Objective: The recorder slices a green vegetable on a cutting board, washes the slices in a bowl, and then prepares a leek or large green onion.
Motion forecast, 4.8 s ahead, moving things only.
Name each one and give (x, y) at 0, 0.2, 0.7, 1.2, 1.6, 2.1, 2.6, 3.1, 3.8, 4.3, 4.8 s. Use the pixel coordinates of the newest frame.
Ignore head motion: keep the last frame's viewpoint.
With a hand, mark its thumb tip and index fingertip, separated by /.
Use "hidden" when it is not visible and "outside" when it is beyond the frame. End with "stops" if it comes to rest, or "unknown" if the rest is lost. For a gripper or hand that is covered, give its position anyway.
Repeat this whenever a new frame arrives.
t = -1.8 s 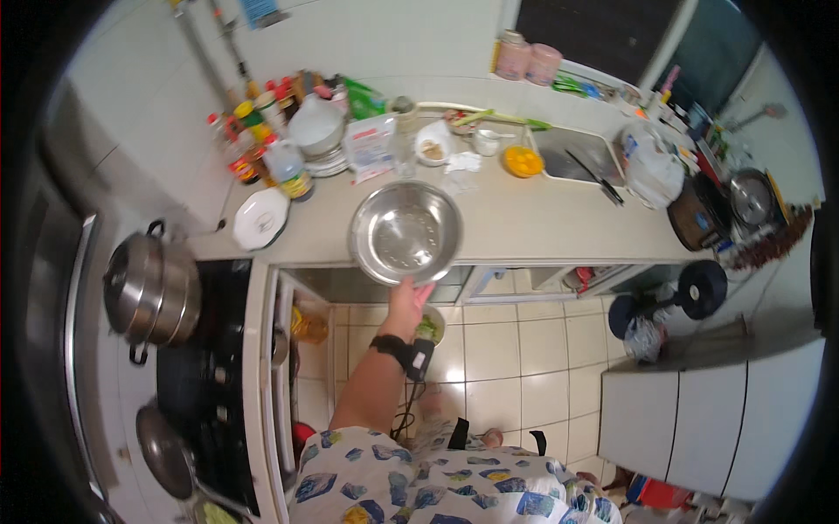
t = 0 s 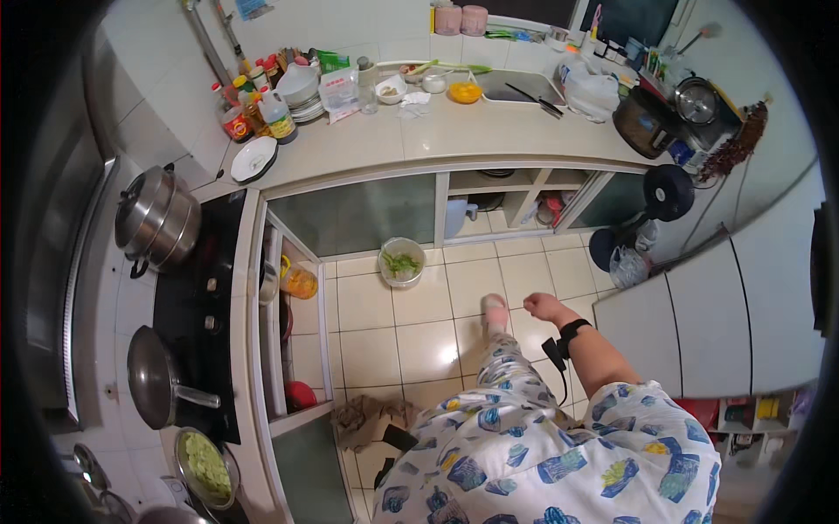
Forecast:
stainless steel bowl: hidden (222, 415) (463, 225) hidden hidden hidden hidden hidden hidden hidden hidden
short green onion piece: (422, 68) (422, 68) (422, 68) (422, 68) (422, 68) (422, 68) (419, 76) (437, 43) (472, 53) (517, 55) (519, 65)
left hand: outside (267, 466)/(266, 465) (433, 305)/(421, 308) (467, 250)/(459, 254) (472, 250)/(465, 257) (480, 157)/(486, 167) (415, 81)/(412, 77) (439, 52)/(434, 47) (479, 68)/(468, 67) (517, 61)/(501, 58) (514, 66)/(502, 67)
right hand: (525, 305)/(526, 307) (512, 243)/(514, 244) (506, 221)/(511, 219) (514, 232)/(519, 230) (519, 236)/(524, 235) (549, 243)/(550, 243) (636, 225)/(636, 226) (569, 91)/(566, 87) (477, 42)/(474, 42) (525, 51)/(518, 52) (539, 60)/(533, 60)

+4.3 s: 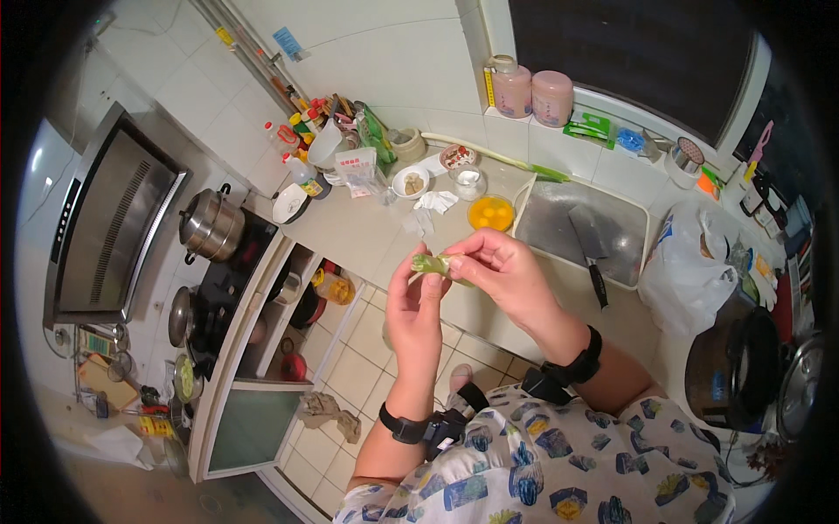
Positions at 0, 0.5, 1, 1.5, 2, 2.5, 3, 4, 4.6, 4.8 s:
short green onion piece: (434, 265) (432, 282) (430, 288) (443, 304) (419, 310) (340, 334) (315, 331) (324, 340) (389, 286) (399, 284)
pale green onion peel: hidden (495, 262) (482, 314) (482, 314) (482, 314) (494, 301) (412, 310) hidden hidden hidden
left hand: (431, 275)/(426, 254) (407, 290)/(405, 277) (392, 296)/(387, 274) (436, 304)/(414, 277) (404, 308)/(390, 285) (323, 332)/(322, 318) (312, 338)/(307, 325) (323, 334)/(324, 323) (408, 280)/(405, 285) (417, 277)/(416, 280)
right hand: (456, 260)/(450, 254) (524, 258)/(514, 254) (529, 259)/(527, 243) (485, 301)/(486, 296) (495, 264)/(478, 256) (494, 301)/(495, 288) (416, 306)/(418, 306) (400, 302)/(403, 303) (546, 193)/(546, 185) (531, 185)/(530, 174)

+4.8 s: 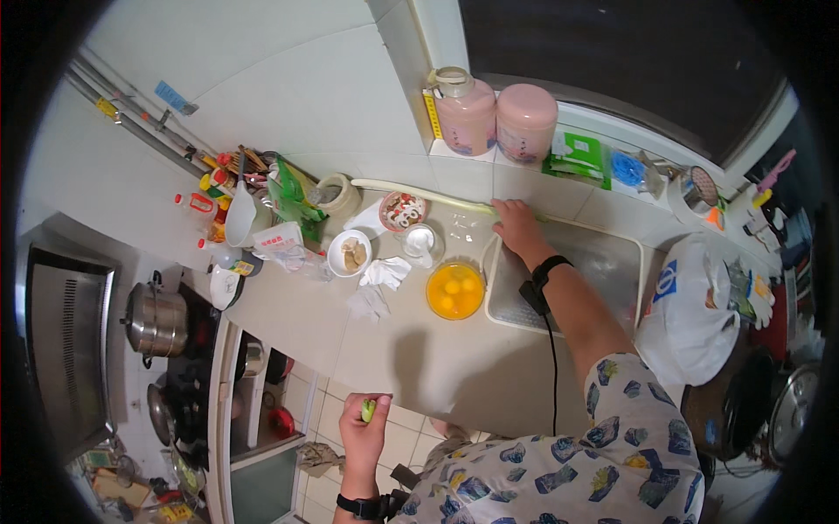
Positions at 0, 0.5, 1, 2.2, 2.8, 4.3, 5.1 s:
short green onion piece: (368, 410) (370, 392) (354, 418) (285, 465) (308, 474) (299, 450) (307, 451)
long green onion: (435, 196) (477, 225) (401, 388) (275, 440) (300, 440) (329, 419) (325, 431)
left hand: (386, 399)/(385, 399) (383, 383)/(384, 368) (363, 417)/(352, 385) (276, 454)/(284, 449) (300, 452)/(305, 446) (287, 428)/(297, 414) (314, 438)/(309, 424)
right hand: (498, 222)/(496, 208) (523, 237)/(519, 225) (421, 407)/(381, 388) (325, 440)/(325, 427) (336, 428)/(344, 418) (375, 426)/(358, 401) (367, 441)/(364, 428)

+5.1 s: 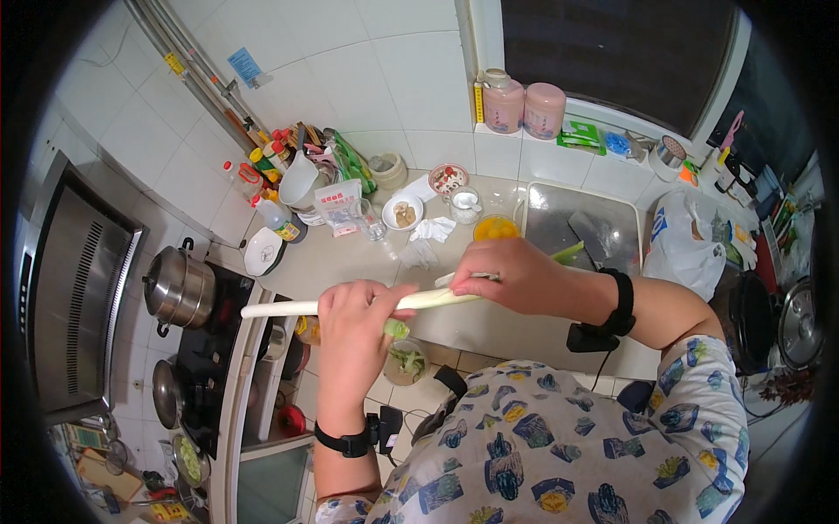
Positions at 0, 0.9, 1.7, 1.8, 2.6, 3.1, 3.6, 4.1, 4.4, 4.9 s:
short green onion piece: (396, 329) (390, 330) (368, 321) (361, 316) (327, 322) (333, 308) (367, 296) (404, 313) (394, 307) (412, 321)
long green onion: (419, 300) (408, 301) (372, 296) (367, 300) (375, 303) (380, 293) (378, 282) (384, 277) (383, 279) (402, 280)
left hand: (405, 314)/(406, 290) (394, 315)/(401, 292) (387, 301)/(389, 295) (392, 290)/(393, 286) (352, 298)/(336, 287) (349, 282)/(345, 281) (388, 273)/(378, 268) (434, 285)/(416, 268) (425, 284)/(405, 273) (439, 288)/(424, 276)
right hand: (466, 295)/(459, 288) (445, 302)/(447, 286) (429, 307)/(422, 286) (424, 313)/(416, 292) (487, 232)/(468, 231) (463, 322)/(452, 299) (456, 316)/(450, 300) (459, 286)/(461, 284) (465, 299)/(463, 295) (465, 283)/(464, 281)

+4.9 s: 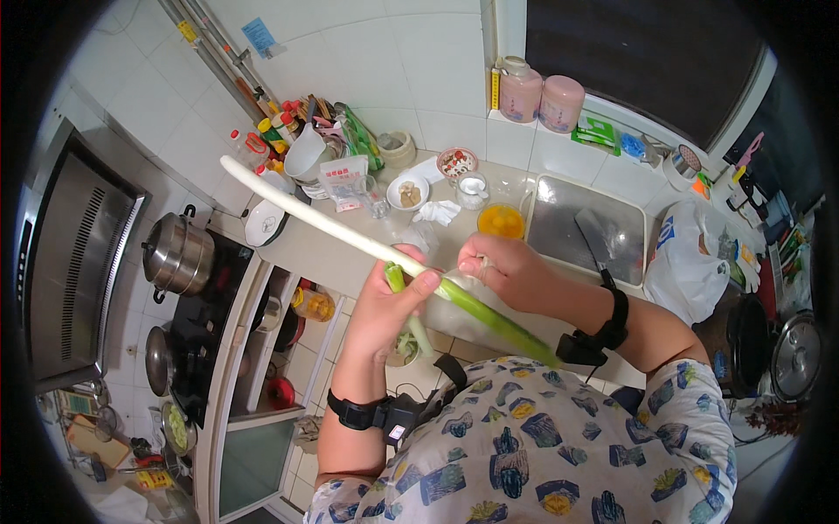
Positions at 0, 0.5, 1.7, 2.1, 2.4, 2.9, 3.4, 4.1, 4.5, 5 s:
short green onion piece: (406, 304) (396, 277) (388, 289) (368, 295) (339, 313) (322, 342) (312, 383) (285, 405) (308, 422) (333, 487)
long green onion: (400, 261) (383, 262) (391, 271) (372, 276) (362, 278) (347, 305) (318, 344) (290, 370) (289, 401) (305, 477)
left hand: (437, 273)/(423, 259) (431, 258)/(423, 253) (428, 273)/(416, 263) (403, 277)/(393, 265) (356, 276)/(348, 267) (326, 296)/(329, 299) (300, 333)/(310, 336) (267, 369)/(274, 370) (279, 398)/(284, 399) (307, 468)/(309, 471)
right hand: (464, 271)/(464, 268) (459, 284)/(460, 266) (455, 277)/(450, 260) (492, 193)/(483, 206) (537, 188)/(536, 214) (462, 271)/(454, 288) (407, 326)/(420, 334) (409, 289)/(404, 289) (369, 326)/(375, 330) (408, 343)/(405, 355)

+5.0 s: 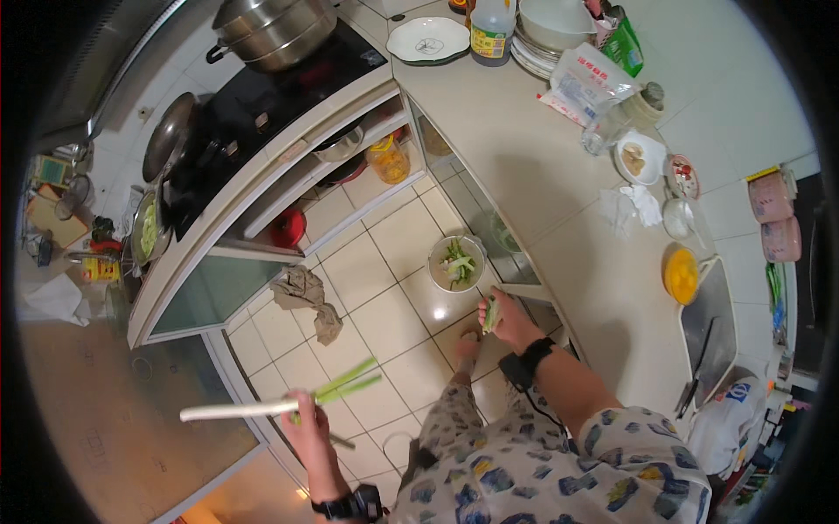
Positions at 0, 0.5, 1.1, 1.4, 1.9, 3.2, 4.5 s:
short green onion piece: (323, 432) (331, 414) (598, 291) (585, 306) (666, 316) (679, 346) (674, 342)
long green onion: (291, 405) (304, 391) (661, 201) (677, 193) (689, 193) stops
left hand: (299, 394)/(298, 394) (343, 383)/(335, 382) (609, 311)/(621, 266) (608, 301)/(608, 279) (692, 298)/(683, 272) (684, 349)/(686, 346) (576, 318)/(584, 310)
right hand: (489, 287)/(474, 294) (470, 281)/(463, 280) (678, 276)/(682, 252) (695, 226)/(696, 209) (713, 257)/(719, 248) (686, 391)/(684, 389) (679, 401)/(682, 395)

